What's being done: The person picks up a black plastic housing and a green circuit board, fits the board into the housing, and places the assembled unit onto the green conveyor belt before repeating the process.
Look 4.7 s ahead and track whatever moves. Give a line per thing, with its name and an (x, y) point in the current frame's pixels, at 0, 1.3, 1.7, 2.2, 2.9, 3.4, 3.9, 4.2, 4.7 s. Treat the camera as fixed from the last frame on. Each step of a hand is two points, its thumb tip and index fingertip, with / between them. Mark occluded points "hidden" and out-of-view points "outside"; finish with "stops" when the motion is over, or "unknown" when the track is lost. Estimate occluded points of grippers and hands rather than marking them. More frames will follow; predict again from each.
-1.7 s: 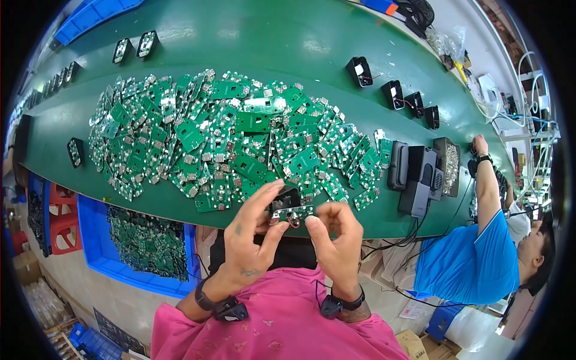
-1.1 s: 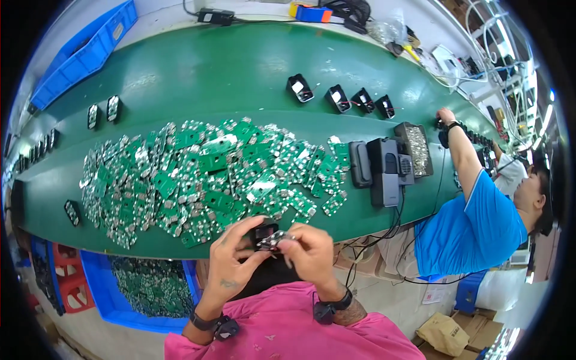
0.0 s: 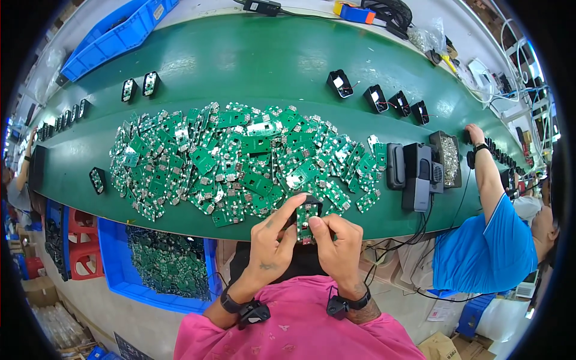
black plastic housing: (309, 216) (250, 72) (221, 68) stops
green circuit board: (307, 222) (250, 72) (221, 67) stops
black plastic housing: (340, 84) (340, 84) (320, 118) (284, 177) (283, 214) (285, 195) (291, 204) (305, 207) (307, 209)
green circuit board: hidden hidden hidden hidden hidden (376, 181) (302, 222) (307, 220) (303, 218)
left hand: (292, 227)/(297, 194) (262, 209)/(248, 196) (257, 214)/(248, 204) (286, 218)/(262, 186) (291, 240)/(294, 223) (297, 219)/(299, 217) (299, 226)/(298, 199) (313, 235)/(297, 185) (307, 225)/(300, 191)
right hand: (312, 219)/(317, 230) (251, 75)/(254, 66) (285, 73)/(299, 58) (279, 195)/(298, 165) (370, 182)/(369, 159) (380, 182)/(375, 180) (311, 223)/(312, 211) (314, 220)/(320, 208) (312, 222)/(311, 212)

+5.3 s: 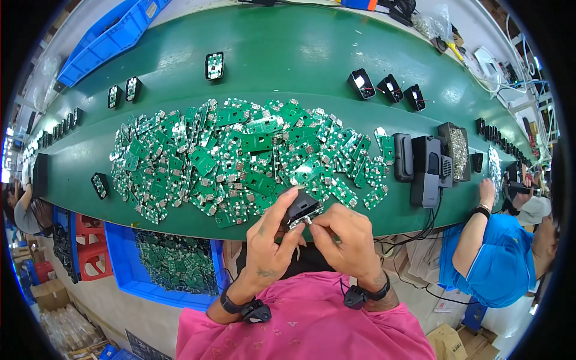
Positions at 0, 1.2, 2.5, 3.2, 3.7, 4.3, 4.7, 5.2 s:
black plastic housing: (301, 207) (293, 219) (292, 209) (290, 211) (248, 100) (203, 69) stops
green circuit board: (306, 217) (292, 230) (292, 215) (290, 213) (247, 100) (203, 68) stops
black plastic housing: (361, 84) (361, 84) (361, 84) (361, 84) (361, 84) (330, 109) (305, 131) (268, 219)
left hand: (299, 226)/(292, 191) (303, 235)/(294, 195) (283, 220)/(291, 189) (290, 210)/(291, 189) (238, 203)/(216, 184) (251, 212)/(244, 203) (291, 227)/(258, 195) (293, 236)/(294, 220)
right hand: (314, 226)/(317, 225) (321, 224)/(321, 217) (303, 214)/(311, 222) (299, 210)/(298, 178) (257, 99)/(253, 85) (303, 68)/(319, 48) (300, 148)/(323, 121) (332, 170)/(333, 138)

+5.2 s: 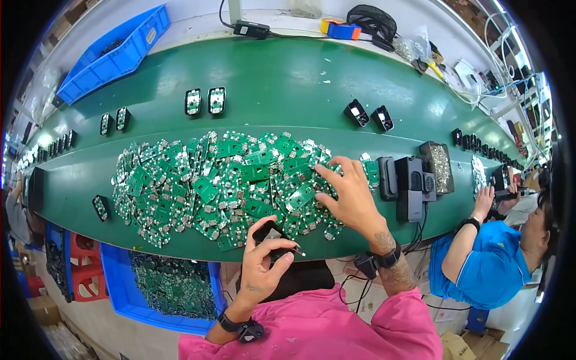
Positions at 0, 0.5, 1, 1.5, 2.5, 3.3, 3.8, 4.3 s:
black plastic housing: (270, 239) (274, 236) (273, 227) (274, 226) (284, 230) (286, 227) (282, 229) (280, 228)
green circuit board: hidden (331, 162) (311, 224) (304, 228) (296, 239) (293, 236) (291, 238) (297, 234)
left hand: (290, 256)/(291, 241) (294, 243)/(292, 241) (297, 230)/(297, 226) (295, 235)/(292, 225) (295, 246)/(286, 213) (295, 242)/(287, 213) (285, 246)/(286, 220) (284, 246)/(294, 223)
right hand: (323, 194)/(323, 166) (327, 173)/(332, 159) (331, 218)/(310, 212) (304, 234)/(300, 220) (303, 249)/(300, 232) (307, 236)/(307, 231) (299, 247)/(301, 246) (296, 245)/(299, 245)

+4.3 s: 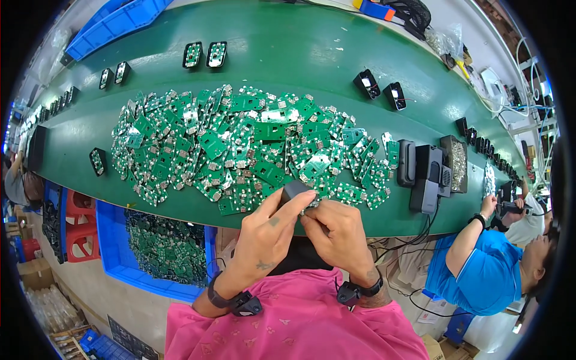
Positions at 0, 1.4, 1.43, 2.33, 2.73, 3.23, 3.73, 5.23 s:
black plastic housing: (298, 193) (320, 208) (319, 206) (294, 207) (291, 202) (281, 190) (276, 59) (271, 51)
green circuit board: (309, 205) (320, 228) (319, 227) (294, 207) (291, 202) (281, 190) (277, 58) (271, 50)
black plastic housing: (367, 85) (367, 85) (367, 85) (367, 85) (367, 85) (367, 85) (367, 85) (289, 200)
left hand: (293, 218)/(308, 193) (306, 217)/(307, 185) (305, 216)/(307, 185) (288, 199)/(288, 178) (286, 196)/(288, 176) (278, 190)/(270, 164) (266, 201)/(261, 191) (297, 205)/(299, 202)
right hand: (306, 218)/(309, 218) (312, 218)/(316, 230) (312, 218)/(317, 229) (303, 202)/(308, 196) (297, 201)/(297, 170) (293, 190)/(286, 163) (277, 58)/(288, 50) (395, 128)/(394, 133)

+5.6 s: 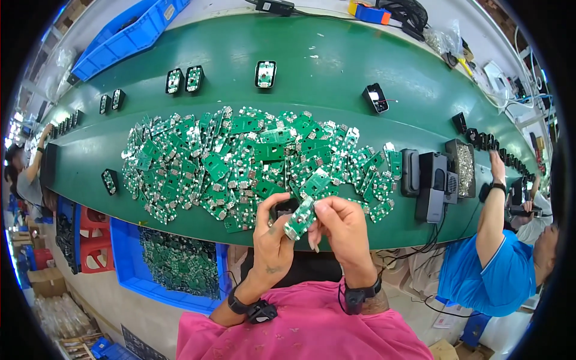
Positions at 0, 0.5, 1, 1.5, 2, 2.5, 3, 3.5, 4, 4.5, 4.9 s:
black plastic housing: (287, 211) (294, 214) (303, 215) (295, 209) (305, 210) (304, 204) (306, 209) (311, 209) (308, 212) (300, 216) (301, 217)
green circuit board: (301, 219) (297, 220) (293, 231) (300, 225) (317, 218) (309, 216) (313, 220) (319, 231) (307, 227) (299, 218) (301, 217)
left hand: (293, 225)/(299, 214) (296, 231)/(284, 190) (304, 231)/(295, 192) (298, 230)/(292, 196) (300, 230)/(316, 203) (301, 225)/(308, 194) (312, 234)/(305, 192) (309, 229)/(311, 197) (289, 225)/(301, 195) (291, 215)/(292, 193) (293, 211)/(296, 194)
right hand: (323, 202)/(315, 212) (314, 212)/(315, 216) (305, 229)/(302, 222) (312, 233)/(316, 232) (320, 237)/(318, 231) (316, 227)/(315, 224) (325, 223)/(330, 222) (329, 219)/(332, 239) (313, 224)/(317, 232) (306, 216)/(312, 212) (308, 214)/(308, 188)

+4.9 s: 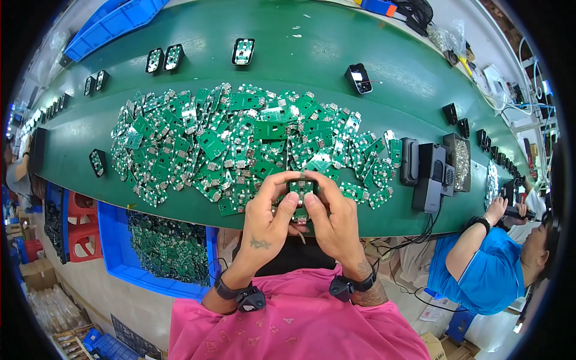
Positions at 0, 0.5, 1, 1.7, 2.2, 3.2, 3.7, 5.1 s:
black plastic housing: (301, 200) (299, 200) (301, 106) (278, 52) stops
green circuit board: (301, 200) (299, 200) (301, 106) (278, 51) stops
black plastic housing: (358, 78) (358, 78) (358, 78) (356, 77) (304, 193) (295, 187) (282, 191) (296, 187)
green circuit board: hidden hidden hidden hidden hidden (334, 185) (311, 194) (300, 202)
left hand: (293, 194)/(295, 176) (291, 193)/(294, 175) (269, 186)/(248, 161) (284, 203)/(278, 191) (302, 219)/(287, 174) (310, 199)/(305, 196) (297, 197)/(293, 195) (295, 208)/(278, 172)
right hand: (308, 197)/(308, 169) (303, 199)/(304, 171) (309, 107)/(308, 87) (340, 92)/(359, 77) (343, 179)/(362, 147) (353, 198)/(340, 183) (325, 210)/(318, 199) (312, 214)/(315, 210)

